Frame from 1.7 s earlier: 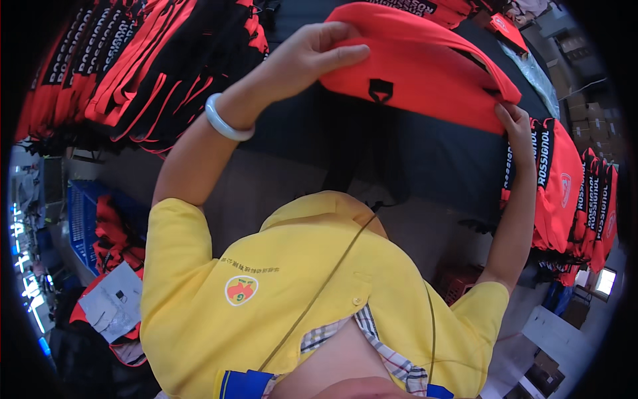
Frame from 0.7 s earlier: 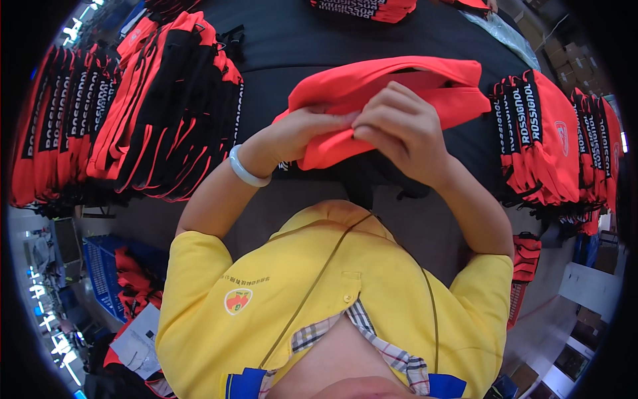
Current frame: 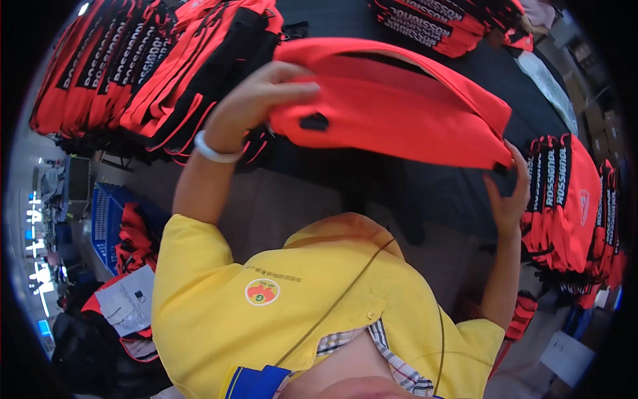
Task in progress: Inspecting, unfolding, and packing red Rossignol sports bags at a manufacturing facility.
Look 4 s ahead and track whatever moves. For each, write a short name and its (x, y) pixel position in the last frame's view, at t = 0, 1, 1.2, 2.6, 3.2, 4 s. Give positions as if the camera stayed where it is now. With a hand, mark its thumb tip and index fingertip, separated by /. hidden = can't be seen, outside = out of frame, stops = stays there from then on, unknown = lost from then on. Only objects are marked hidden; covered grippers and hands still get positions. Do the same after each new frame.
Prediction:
red and black Rossignol backpack: (394, 105) (377, 110) (372, 129) (343, 163) (364, 149) (354, 145)
left hand: (321, 91)/(323, 91) (262, 56)/(268, 47) (251, 84)/(251, 62) (286, 192)/(274, 178) (376, 145)/(363, 146) (311, 175)/(332, 125)
right hand: (491, 170)/(512, 150) (475, 141)/(469, 147) (457, 181)/(468, 173) (427, 179)/(422, 180) (384, 181)/(390, 165) (378, 175)/(373, 163)

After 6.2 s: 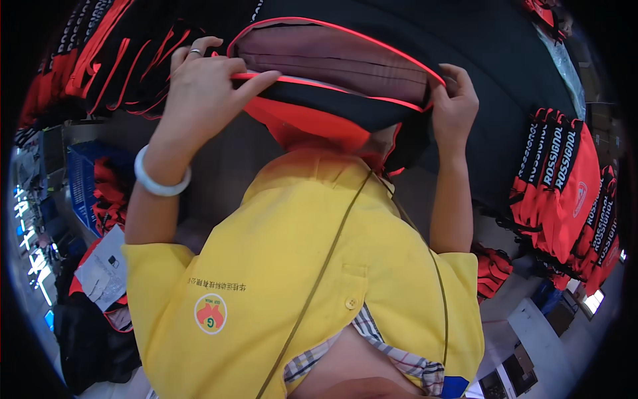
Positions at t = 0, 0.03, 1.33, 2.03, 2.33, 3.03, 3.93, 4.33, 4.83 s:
red and black Rossignol backpack: (334, 85) (337, 83) (322, 37) (304, 38) (295, 16) outside (297, 36) (288, 59) (278, 56)
left hand: (268, 78)/(250, 70) (262, 80)/(248, 70) (308, 112)/(318, 66) (248, 15)/outside (236, 2)/outside (236, 5)/outside (221, 25)/(229, 20) (279, 24)/(287, 2) (265, 17)/(275, 9)

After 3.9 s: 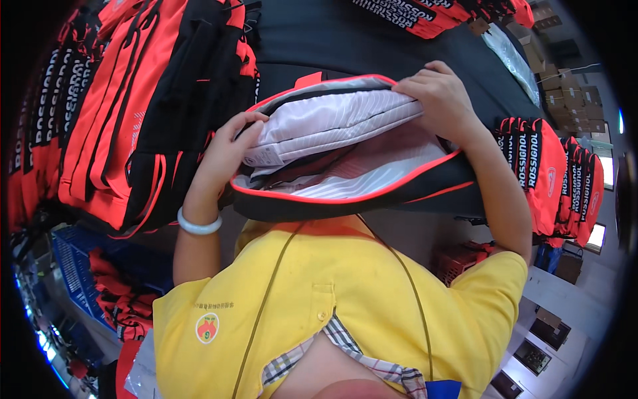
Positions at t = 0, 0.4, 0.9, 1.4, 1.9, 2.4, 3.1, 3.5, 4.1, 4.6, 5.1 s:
red and black Rossignol backpack: (349, 150) (352, 178) (343, 176) (340, 160) (330, 140) (325, 133) (342, 162) (356, 150) (339, 161) (325, 161) (322, 162)
small black thread snips: hidden hidden hidden hidden hidden hidden hidden (541, 176) (381, 118) (395, 109) (391, 116)
left hand: (261, 131)/(262, 122) (342, 146)/(336, 114) (327, 138)/(321, 118) (314, 137)/(306, 118) (310, 131)/(313, 86) (289, 115)/(299, 85) (299, 140)/(326, 108) (330, 141)/(346, 105) (335, 154)/(338, 107) (333, 162)/(334, 114) unknown
right hand: (412, 108)/(399, 87) (402, 112)/(409, 95) (376, 106)/(377, 80) (449, 136)/(441, 137) (345, 194)/(337, 208) (351, 194)/(340, 200) (376, 240)/(375, 238) (542, 163)/(538, 143) (379, 127)/(392, 116) (400, 115)/(406, 121) (397, 114)/(409, 128)

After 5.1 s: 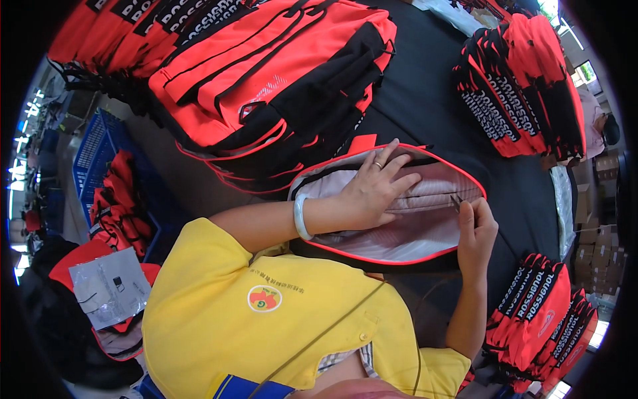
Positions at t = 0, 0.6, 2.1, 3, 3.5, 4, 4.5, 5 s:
small black thread snips: (458, 202) (434, 211) (421, 201) (428, 194) (423, 203) (418, 197) (521, 250) hidden
right hand: (463, 203)/(465, 218) (430, 213)/(445, 210) (420, 206)/(432, 202) (422, 196)/(437, 192) (421, 208)/(436, 203) (418, 203)/(431, 198) (505, 242)/(513, 242) (412, 255)/(427, 232)

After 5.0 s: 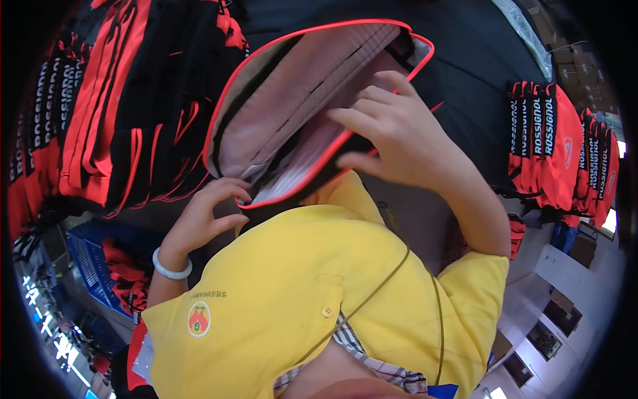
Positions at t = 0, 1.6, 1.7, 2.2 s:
red and black Rossignol backpack: (319, 115) (389, 69) (378, 64) (344, 76)
left hand: (243, 224)/(244, 196) outside outside outside
right hand: (356, 152)/(354, 116) outside/(511, 23) (516, 11)/(510, 32) (491, 53)/(468, 47)

